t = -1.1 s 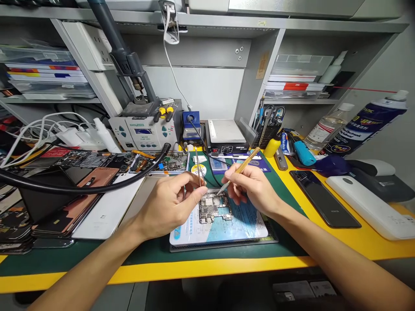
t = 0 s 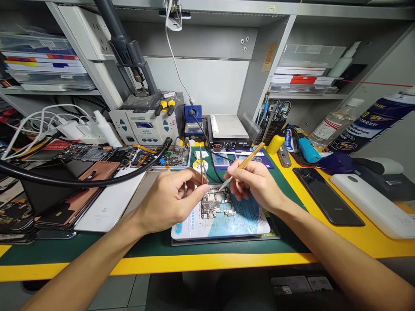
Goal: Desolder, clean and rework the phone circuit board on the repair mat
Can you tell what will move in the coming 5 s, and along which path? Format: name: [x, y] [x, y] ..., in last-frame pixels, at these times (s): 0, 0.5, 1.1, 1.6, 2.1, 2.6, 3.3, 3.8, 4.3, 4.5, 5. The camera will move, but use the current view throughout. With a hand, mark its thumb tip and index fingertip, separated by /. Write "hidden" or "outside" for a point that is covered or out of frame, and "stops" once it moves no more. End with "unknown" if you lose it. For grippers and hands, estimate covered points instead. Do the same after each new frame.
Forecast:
gold-handled precision knife: [243, 166] [242, 166] [242, 166] [243, 166] [240, 170] [239, 176] [237, 180] [240, 184] stops
right hand: [223, 170]/[227, 180] [223, 170]/[227, 180] [223, 170]/[228, 180] [222, 171]/[227, 181] [214, 177]/[227, 189] [213, 189]/[221, 189] [211, 195]/[219, 195] [214, 195]/[218, 198] [215, 193]/[219, 197] [216, 194]/[221, 198] [218, 194]/[224, 198]

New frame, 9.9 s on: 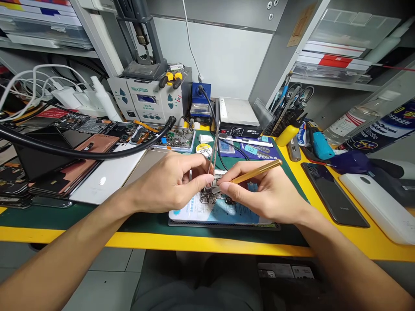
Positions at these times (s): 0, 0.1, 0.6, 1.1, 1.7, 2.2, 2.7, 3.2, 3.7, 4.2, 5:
right hand: [220, 187]/[224, 194] [221, 187]/[224, 193] [220, 186]/[222, 192] [221, 186]/[221, 193] [224, 182]/[227, 190] [226, 185]/[228, 191] [225, 188]/[229, 192] [226, 188]/[229, 192] [223, 192]/[226, 196] [224, 195]/[226, 197] [227, 193]/[227, 196]

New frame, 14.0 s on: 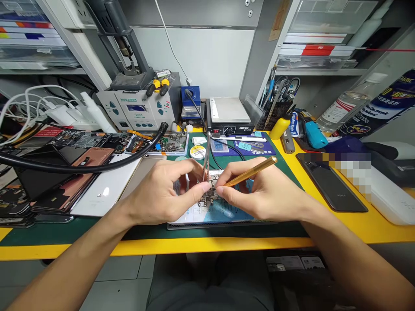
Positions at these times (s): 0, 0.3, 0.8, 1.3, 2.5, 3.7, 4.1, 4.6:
metal tweezers: [206, 163] [206, 163] [205, 161] [204, 162] [193, 163] [190, 150] stops
left hand: [206, 183]/[205, 187] [205, 184]/[204, 188] [206, 185]/[204, 187] [207, 184]/[205, 187] [200, 169]/[200, 174] [205, 162]/[193, 171] stops

